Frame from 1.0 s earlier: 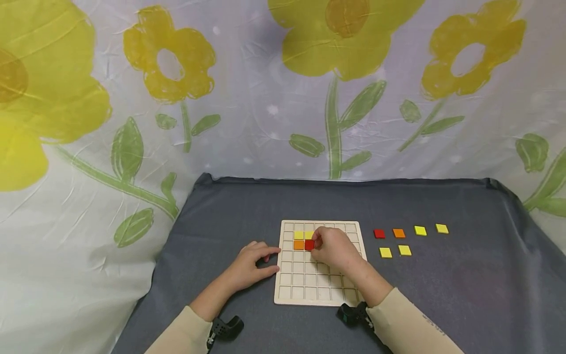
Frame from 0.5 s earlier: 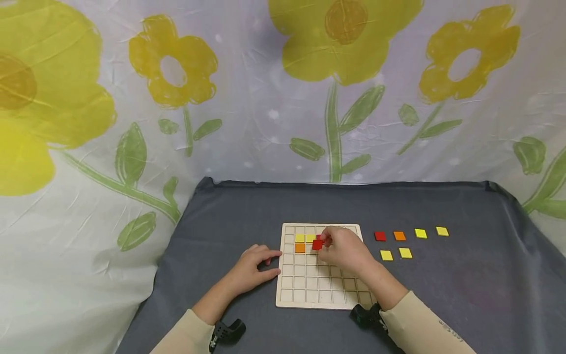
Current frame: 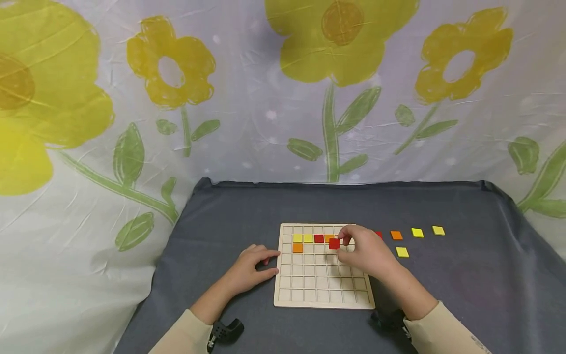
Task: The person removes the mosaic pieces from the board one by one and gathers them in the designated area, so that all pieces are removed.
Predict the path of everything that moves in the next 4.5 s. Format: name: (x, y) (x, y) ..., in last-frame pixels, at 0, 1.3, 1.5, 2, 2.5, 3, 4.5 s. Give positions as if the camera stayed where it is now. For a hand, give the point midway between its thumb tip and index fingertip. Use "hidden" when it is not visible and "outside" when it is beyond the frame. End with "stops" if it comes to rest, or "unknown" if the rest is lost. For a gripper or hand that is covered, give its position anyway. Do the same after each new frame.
red square mosaic tile: (334, 244) (393, 244) (404, 245) (423, 248) stops
right hand: (331, 246) (390, 246) (400, 247) (417, 250) (417, 253) (418, 252) (351, 227)

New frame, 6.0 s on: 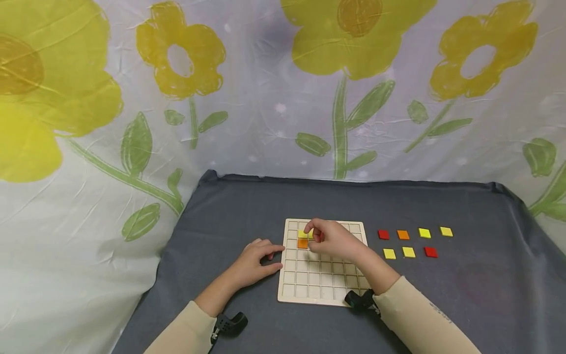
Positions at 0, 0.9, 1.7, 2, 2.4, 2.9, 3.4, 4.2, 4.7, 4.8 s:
orange square mosaic tile: (302, 244) (303, 244) (302, 243) (302, 243) (303, 242) (310, 233) (330, 226) (373, 219) (408, 222) (415, 224)
right hand: (300, 238) (300, 243) (300, 243) (299, 243) (300, 244) (307, 234) (326, 229) (368, 221) (401, 224) (407, 225)

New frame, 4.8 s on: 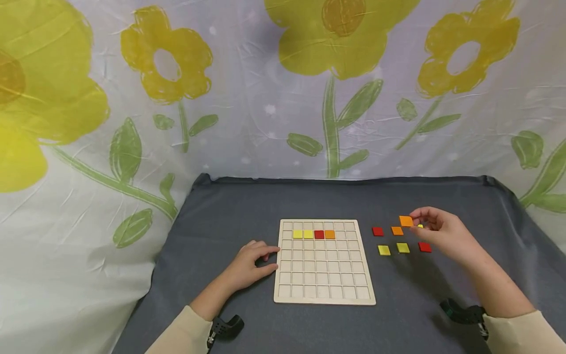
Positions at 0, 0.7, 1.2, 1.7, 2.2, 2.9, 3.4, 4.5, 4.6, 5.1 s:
orange square mosaic tile: (406, 221) (440, 237) (446, 245) stops
right hand: (399, 222) (431, 236) (440, 245) (441, 242) (427, 220) (383, 208) (355, 212) (324, 233) stops

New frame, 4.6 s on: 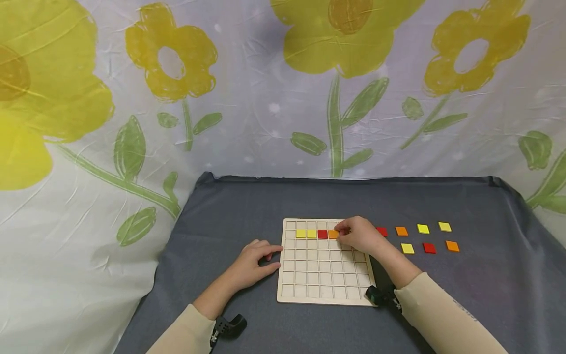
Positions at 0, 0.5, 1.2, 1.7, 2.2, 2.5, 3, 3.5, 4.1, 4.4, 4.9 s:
orange square mosaic tile: (333, 234) (333, 234) (332, 234) (331, 234) (330, 234) (330, 234) (333, 230) (346, 225) (370, 234) (386, 246) (395, 270)
right hand: (328, 233) (329, 235) (328, 235) (328, 235) (327, 236) (327, 236) (329, 232) (343, 228) (366, 236) (381, 249) (391, 271)

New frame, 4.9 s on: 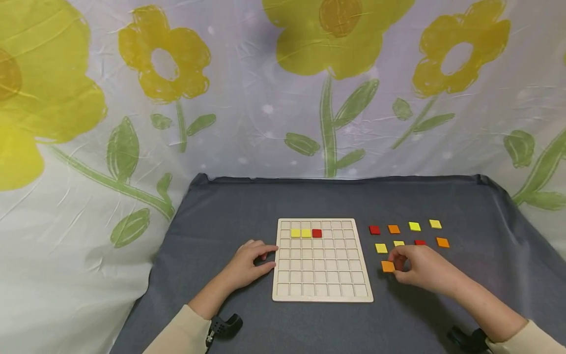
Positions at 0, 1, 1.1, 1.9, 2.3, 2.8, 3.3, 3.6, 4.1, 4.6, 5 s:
right hand: (383, 268) (384, 276) (383, 272) (361, 243) (341, 233) (326, 227) (312, 233) stops

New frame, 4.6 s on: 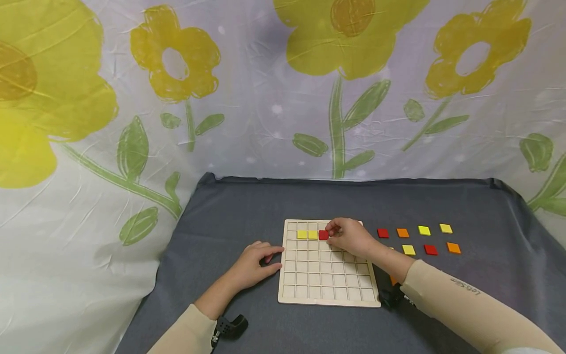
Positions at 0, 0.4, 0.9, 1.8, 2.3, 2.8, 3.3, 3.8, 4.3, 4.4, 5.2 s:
red square mosaic tile: (324, 235) (324, 235) (325, 233) (349, 227) (373, 230) (397, 238) (416, 256) (422, 277) stops
right hand: (319, 236) (319, 236) (320, 234) (343, 229) (367, 230) (388, 238) (407, 256) (414, 276) (411, 278) (411, 277) (400, 249)

